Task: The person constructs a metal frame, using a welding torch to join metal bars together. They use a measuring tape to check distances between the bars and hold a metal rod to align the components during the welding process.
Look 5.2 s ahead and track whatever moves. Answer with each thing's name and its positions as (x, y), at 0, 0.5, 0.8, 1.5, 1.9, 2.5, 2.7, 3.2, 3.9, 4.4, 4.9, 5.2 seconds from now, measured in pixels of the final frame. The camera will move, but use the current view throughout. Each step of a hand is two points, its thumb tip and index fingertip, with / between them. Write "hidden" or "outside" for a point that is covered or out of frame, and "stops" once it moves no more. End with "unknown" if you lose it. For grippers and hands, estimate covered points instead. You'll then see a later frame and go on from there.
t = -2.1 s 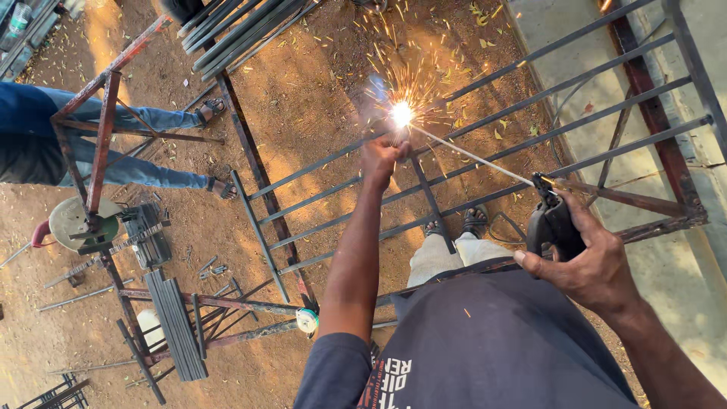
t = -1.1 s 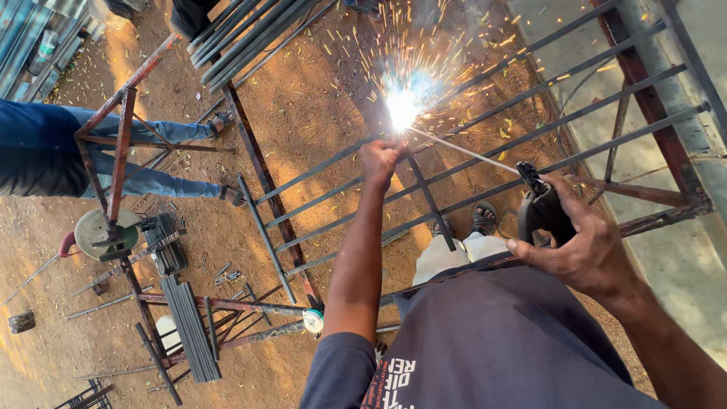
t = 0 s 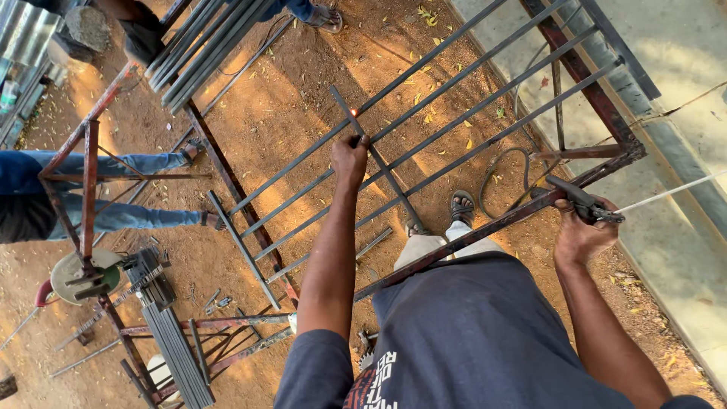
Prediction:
white and teal tape measure: (293, 323) (293, 323) (293, 323) (293, 323) (293, 323) (293, 323) (293, 323) (311, 310) (329, 299) (355, 284) (462, 224) (527, 203)
left hand: (368, 133)/(365, 136) (366, 173)/(349, 152) (329, 234)/(312, 215) (336, 283)/(329, 276) (302, 335)/(279, 332) (240, 343)/(222, 351) (215, 346)/(204, 351) (319, 312)/(295, 308) (312, 314)/(328, 297) (279, 300)/(290, 292) (327, 259)/(305, 253) (371, 231)/(326, 204)
right hand: (557, 190)/(590, 191) (540, 192)/(593, 188) (526, 228)/(568, 231) (480, 283)/(499, 274) (436, 268)/(441, 260) (416, 267)/(420, 256) (406, 283)/(410, 271) (326, 263)/(328, 255) (331, 312)/(321, 295) (367, 286)/(354, 273) (450, 230)/(448, 210) (505, 205)/(515, 185)

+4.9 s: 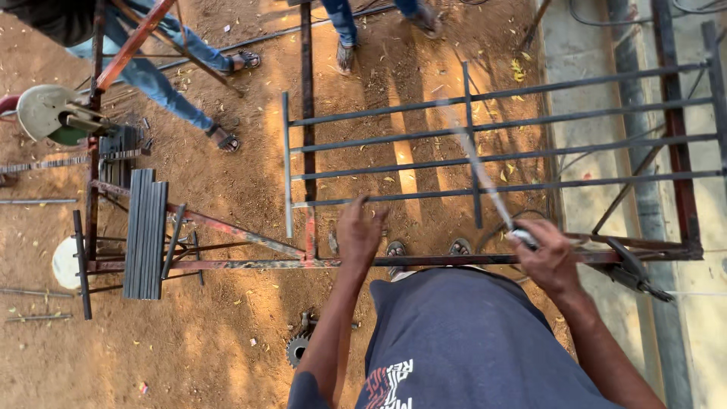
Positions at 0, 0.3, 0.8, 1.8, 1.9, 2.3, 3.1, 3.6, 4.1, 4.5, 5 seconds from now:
white and teal tape measure: (524, 240) (586, 249) (578, 276) (567, 288) (565, 290) (565, 303) (572, 287) (551, 241) (533, 235) (532, 233) (541, 226)
left hand: (387, 211)/(366, 197) (425, 211)/(404, 166) (406, 194)/(408, 160) (400, 199)/(406, 162) (401, 198)/(406, 162) (400, 199)/(406, 163) (401, 199)/(407, 163) (406, 200)/(406, 165) (402, 193)/(404, 163) (406, 190)/(404, 160) (410, 188)/(408, 155)
right hand: (512, 239)/(516, 223) (568, 241)/(581, 230) (562, 270)/(571, 259) (552, 279)/(560, 270) (552, 283)/(560, 274) (552, 296)/(561, 292) (557, 283)/(573, 266) (535, 241)/(550, 235) (526, 235)/(540, 234) (526, 234)/(538, 228) (530, 226)/(543, 220)

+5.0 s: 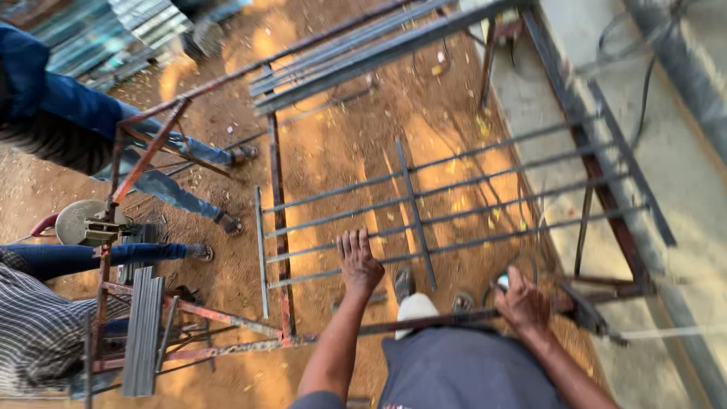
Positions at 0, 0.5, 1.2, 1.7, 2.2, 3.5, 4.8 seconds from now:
white and teal tape measure: (504, 282) (505, 277) (509, 279) (515, 280) (528, 278) (519, 283) (518, 285)
left hand: (370, 259)/(362, 228) (369, 262)/(356, 226) (386, 260)/(362, 226) (381, 266)/(365, 231) (394, 265)/(364, 226) (385, 243)/(348, 207) (370, 245)/(349, 209)
right hand: (494, 283)/(505, 275) (497, 278)/(508, 265) (505, 285)/(518, 264) (509, 285)/(520, 276) (522, 286)/(532, 280) (516, 288)/(523, 280) (513, 290)/(518, 277)

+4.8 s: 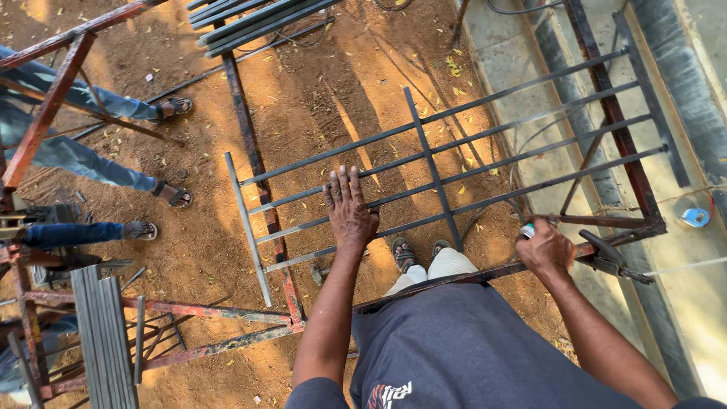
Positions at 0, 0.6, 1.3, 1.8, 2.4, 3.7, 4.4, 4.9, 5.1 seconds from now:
left hand: (375, 206)/(350, 168) (369, 207)/(348, 167) (367, 199)/(350, 164) (364, 195)/(350, 159) (378, 205)/(350, 164) (380, 201)/(349, 164) (385, 201)/(352, 167) (251, 137)/(271, 140) (202, 113)/(237, 117)
right hand: (524, 237)/(526, 224) (528, 239)/(534, 229) (516, 223)/(527, 214) (515, 221)/(528, 213) (523, 230)/(531, 223) (527, 232)/(528, 223) (522, 231)/(526, 220) stops

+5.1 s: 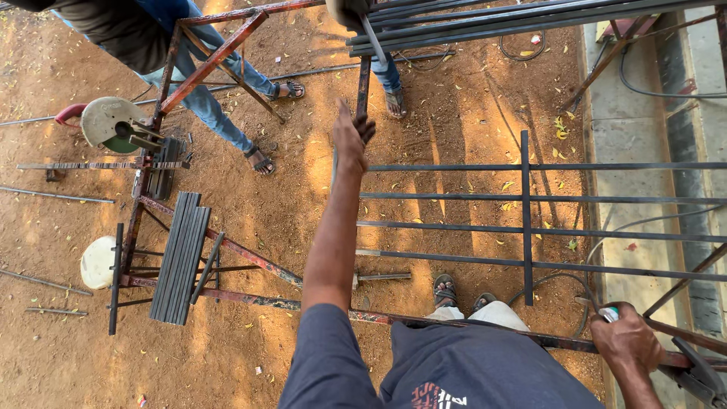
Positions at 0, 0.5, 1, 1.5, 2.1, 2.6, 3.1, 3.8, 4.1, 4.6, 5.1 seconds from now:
white and teal tape measure: (609, 315) (598, 308) (589, 301) (599, 290) (720, 296) hidden hidden (711, 205) (697, 196) (690, 191) (688, 190)
short dark square metal bar: (374, 40) (373, 89) (477, 210) (508, 213) (493, 217) (495, 216) stops
left hand: (338, 101)/(361, 113) (381, 96)/(388, 95) (481, 210)/(480, 207) (513, 213)/(505, 214) (493, 220)/(489, 217) (495, 216)/(489, 218) (497, 221)/(495, 224) (501, 224)/(499, 219) stops
right hand: (602, 316)/(610, 315) (579, 303)/(597, 294) (571, 297)/(582, 281) (585, 287)/(588, 273) (718, 301)/(684, 264) outside outside (678, 215)/(688, 207) (670, 210)/(675, 204) (669, 209)/(670, 200) (666, 206)/(666, 200)

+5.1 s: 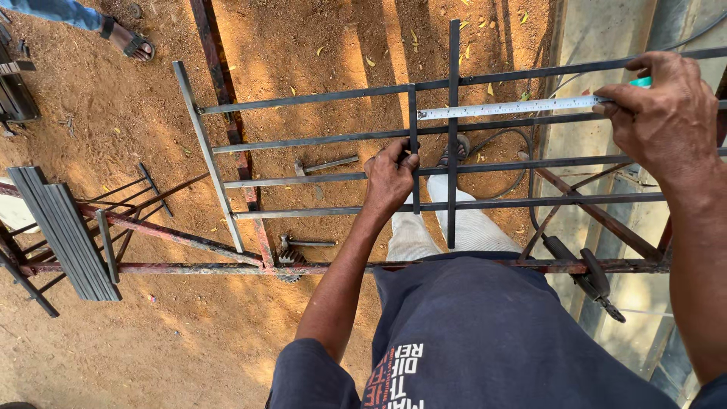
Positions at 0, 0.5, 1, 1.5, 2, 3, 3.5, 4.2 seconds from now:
white and teal tape measure: (638, 90) (646, 134) (610, 200) (614, 197) (612, 195) (609, 195) (651, 100) (635, 84)
right hand: (607, 112)/(610, 103) (615, 154)/(615, 146) (579, 216)/(583, 206) (586, 215)/(591, 206) (582, 212)/(589, 203) (584, 214)/(586, 205) (618, 126)/(623, 114) (600, 107)/(609, 98)

